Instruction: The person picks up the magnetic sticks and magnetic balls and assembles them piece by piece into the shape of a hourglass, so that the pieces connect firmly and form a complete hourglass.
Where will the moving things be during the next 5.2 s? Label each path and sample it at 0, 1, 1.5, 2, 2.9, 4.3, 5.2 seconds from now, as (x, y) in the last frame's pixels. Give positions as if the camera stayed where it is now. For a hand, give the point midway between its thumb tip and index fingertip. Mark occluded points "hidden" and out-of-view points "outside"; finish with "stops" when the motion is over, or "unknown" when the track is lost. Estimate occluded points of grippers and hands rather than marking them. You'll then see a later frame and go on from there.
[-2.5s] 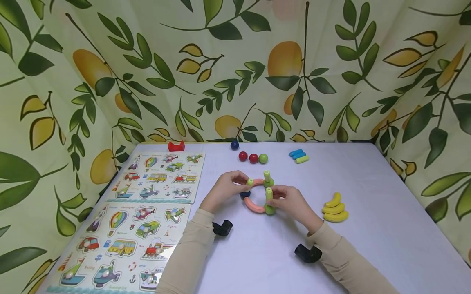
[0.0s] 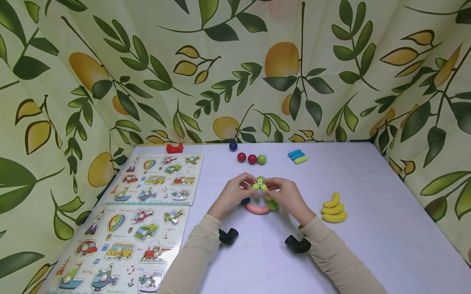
red magnetic ball: (241, 157) (241, 157) (241, 157) (241, 157) (242, 158) (261, 178) (258, 175)
left hand: (260, 188) (260, 188) (261, 187) (260, 187) (243, 155) (263, 180) (251, 185)
right hand: (267, 188) (267, 188) (267, 188) (267, 187) (274, 196) (274, 195) (274, 192)

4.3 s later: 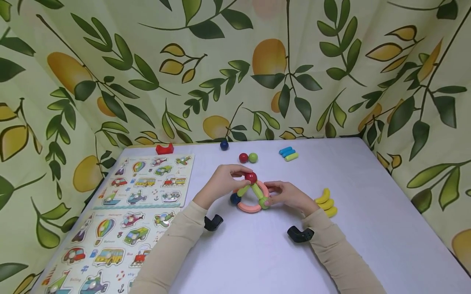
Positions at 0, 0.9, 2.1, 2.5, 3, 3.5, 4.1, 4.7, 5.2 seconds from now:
light green magnetic stick: (291, 157) (291, 157) (290, 161) (270, 158) (246, 158) stops
left hand: (254, 179) (242, 184) (239, 187) stops
right hand: (265, 194) (266, 190) (294, 163) (273, 158) (248, 157) (245, 159) (272, 147) (290, 153) (289, 160)

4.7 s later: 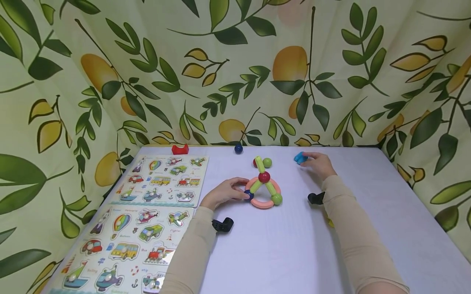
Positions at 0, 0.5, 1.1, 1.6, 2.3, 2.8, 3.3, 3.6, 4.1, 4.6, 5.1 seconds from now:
blue magnetic stick: (302, 159) (299, 165) (279, 165) (272, 166) stops
green magnetic ball: (267, 163) (267, 163) (267, 163) (267, 163) (267, 163) (267, 163) (267, 163) (272, 159) (280, 153) stops
left hand: (252, 191) (252, 190) (251, 190) (251, 190) (251, 191) (252, 190) (251, 188) (255, 167) (261, 167) (262, 168) (255, 162)
right hand: (306, 159) (304, 166) (283, 165) (275, 166) (274, 166) (280, 161) (273, 162) (274, 165) (285, 151) stops

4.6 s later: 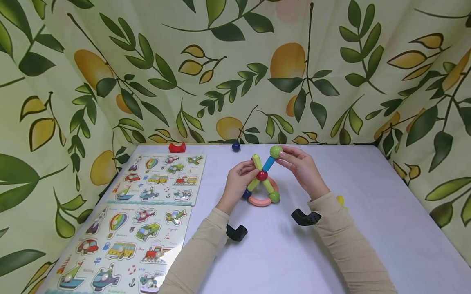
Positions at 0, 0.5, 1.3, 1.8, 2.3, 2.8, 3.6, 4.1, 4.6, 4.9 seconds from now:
green magnetic ball: (276, 152) (276, 152) (276, 152) (275, 152) (275, 153) (275, 152) (275, 152) (273, 151) (267, 148) (267, 149)
left hand: (260, 166) (252, 160) (258, 163) (247, 147) (254, 149) (254, 154) (257, 163) (259, 166) (257, 168) (258, 170)
right hand: (282, 150) (282, 150) (281, 150) (280, 151) (279, 153) (276, 156) (267, 168) (264, 175) (297, 155) (303, 157)

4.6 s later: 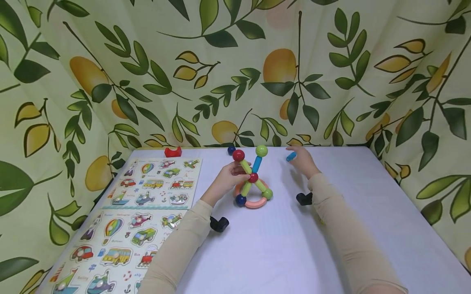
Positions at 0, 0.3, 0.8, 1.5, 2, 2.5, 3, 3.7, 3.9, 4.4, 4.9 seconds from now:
pink ring magnetic base with green sticks and balls: (253, 193) (254, 193) (254, 193) (259, 194) (259, 194) (259, 193) (259, 194) (259, 194) (259, 194) (259, 201) (259, 201)
red magnetic ball: (253, 177) (253, 178) (254, 177) (259, 178) (257, 178) (259, 179) (258, 178) (259, 178) (259, 178) (260, 186) (259, 186)
light green magnetic stick: (246, 167) (246, 167) (246, 167) (251, 169) (251, 169) (251, 168) (251, 169) (251, 168) (252, 169) (253, 173) (253, 174)
blue magnetic stick: (257, 164) (257, 165) (257, 164) (262, 162) (262, 161) (262, 161) (262, 161) (262, 161) (262, 161) (267, 169) (268, 171)
green magnetic ball: (261, 150) (261, 151) (262, 150) (264, 149) (264, 149) (264, 150) (264, 150) (264, 150) (264, 150) (272, 160) (275, 161)
red magnetic ball: (238, 155) (238, 156) (239, 155) (243, 159) (244, 159) (244, 159) (243, 159) (244, 159) (244, 159) (247, 161) (247, 161)
blue magnetic stick: (291, 156) (290, 157) (286, 163) (267, 169) (263, 171) (264, 171) (263, 170) (263, 171) (263, 171) (263, 180) (262, 180)
yellow curved magnetic stick: (332, 203) (332, 203) (332, 203) (332, 203) (332, 203) (332, 203) (330, 205) (319, 198) (310, 185) (279, 147) (273, 146)
left hand: (252, 170) (253, 172) (256, 173) (260, 172) (261, 172) (261, 171) (261, 171) (260, 172) (261, 172) (264, 180) (258, 171)
right hand: (291, 157) (297, 159) (290, 165) (269, 172) (265, 173) (277, 179) (334, 204) (323, 203) (311, 184) (283, 145) (276, 144)

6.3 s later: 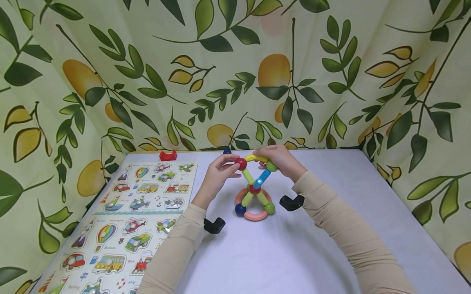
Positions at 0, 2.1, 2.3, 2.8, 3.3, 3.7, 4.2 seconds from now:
dark blue magnetic ball: (227, 151) (242, 154) (259, 173) (261, 177) stops
left hand: (241, 162) (241, 151) (262, 172) (266, 179) (239, 150) (248, 157) (248, 159)
right hand: (256, 154) (269, 161) (270, 161) (270, 161) (268, 162) (272, 170) (269, 201)

